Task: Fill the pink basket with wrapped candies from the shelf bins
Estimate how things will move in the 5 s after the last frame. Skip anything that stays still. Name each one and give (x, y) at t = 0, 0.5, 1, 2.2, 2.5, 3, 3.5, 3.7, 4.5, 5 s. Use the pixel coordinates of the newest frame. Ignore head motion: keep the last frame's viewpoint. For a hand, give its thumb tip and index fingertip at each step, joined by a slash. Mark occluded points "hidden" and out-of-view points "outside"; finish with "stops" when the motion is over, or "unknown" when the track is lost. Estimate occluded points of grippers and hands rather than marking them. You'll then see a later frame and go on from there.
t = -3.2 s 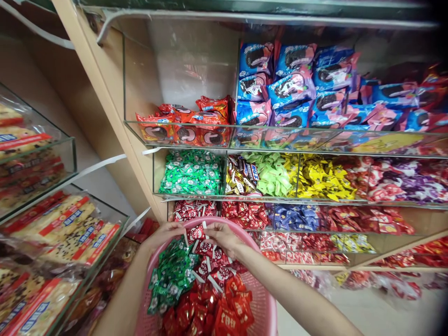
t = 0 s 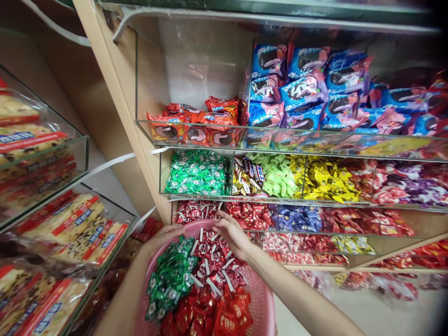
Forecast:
red and white wrapped candy: (218, 217) (221, 222) (218, 232) hidden hidden hidden hidden hidden hidden hidden
right hand: (216, 224)/(217, 211) (232, 226)/(229, 222) (226, 222)/(224, 222) (206, 217)/(201, 212) (201, 201)/(199, 203) (202, 196)/(200, 198) unknown

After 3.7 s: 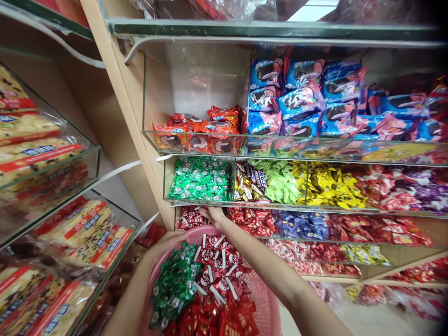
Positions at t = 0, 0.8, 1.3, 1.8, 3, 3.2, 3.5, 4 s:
red and white wrapped candy: hidden (198, 250) (198, 251) (206, 243) (229, 240) stops
right hand: (204, 205)/(202, 204) (210, 254)/(210, 254) (211, 250)/(213, 252) (218, 241)/(219, 242) (241, 235)/(241, 237) (242, 236)/(241, 240) (243, 236)/(243, 240) (237, 230)/(238, 235)

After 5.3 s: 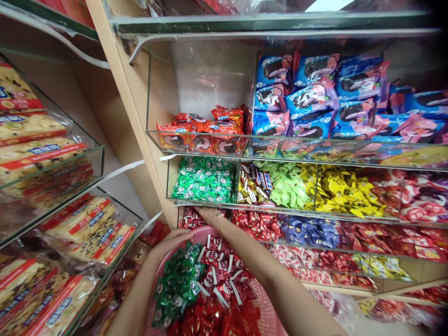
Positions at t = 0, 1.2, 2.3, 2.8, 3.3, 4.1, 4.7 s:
red and white wrapped candy: hidden (201, 227) (201, 237) (228, 232) (253, 263) (244, 260) (244, 265)
right hand: (201, 212)/(192, 204) (210, 223)/(213, 224) (208, 230)/(213, 232) (238, 226)/(241, 230) (265, 253)/(268, 261) (260, 254)/(260, 257) (257, 260)/(250, 255)

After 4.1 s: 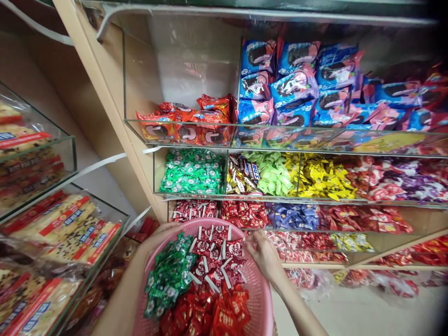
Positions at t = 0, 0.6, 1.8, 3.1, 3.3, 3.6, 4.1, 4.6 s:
red and white wrapped candy: hidden hidden hidden hidden hidden (198, 207) (186, 237) (188, 237)
right hand: (248, 241)/(249, 243) (245, 247)/(239, 243) (234, 244)/(232, 241) unknown

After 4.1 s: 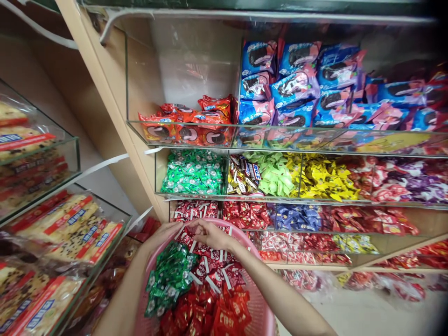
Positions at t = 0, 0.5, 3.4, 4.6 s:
red and white wrapped candy: hidden hidden (199, 222) (187, 225)
right hand: (192, 239)/(189, 229) (196, 235)/(193, 222) (200, 221)/(202, 223) (189, 235)/(192, 238)

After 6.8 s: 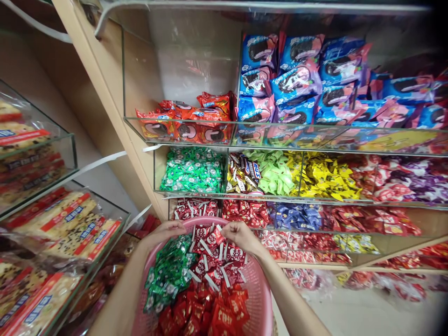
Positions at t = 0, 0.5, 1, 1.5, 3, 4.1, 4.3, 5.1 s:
pink plastic basket: (203, 287) (203, 287) (204, 290) (199, 295) (201, 297) (199, 294) stops
red and white wrapped candy: hidden hidden hidden hidden (191, 229) (232, 228) (217, 223) (219, 233)
left hand: (188, 231)/(187, 233) (187, 230)/(186, 232) (188, 230)/(187, 235) (180, 236)/(180, 240) (184, 235)/(181, 238) (184, 231)/(185, 233) stops
right hand: (220, 232)/(222, 237) (222, 230)/(223, 234) (205, 220)/(204, 221) (184, 207)/(190, 212) (198, 227)/(202, 230) (244, 229)/(244, 234) (227, 222)/(228, 227) (214, 282)/(215, 288)

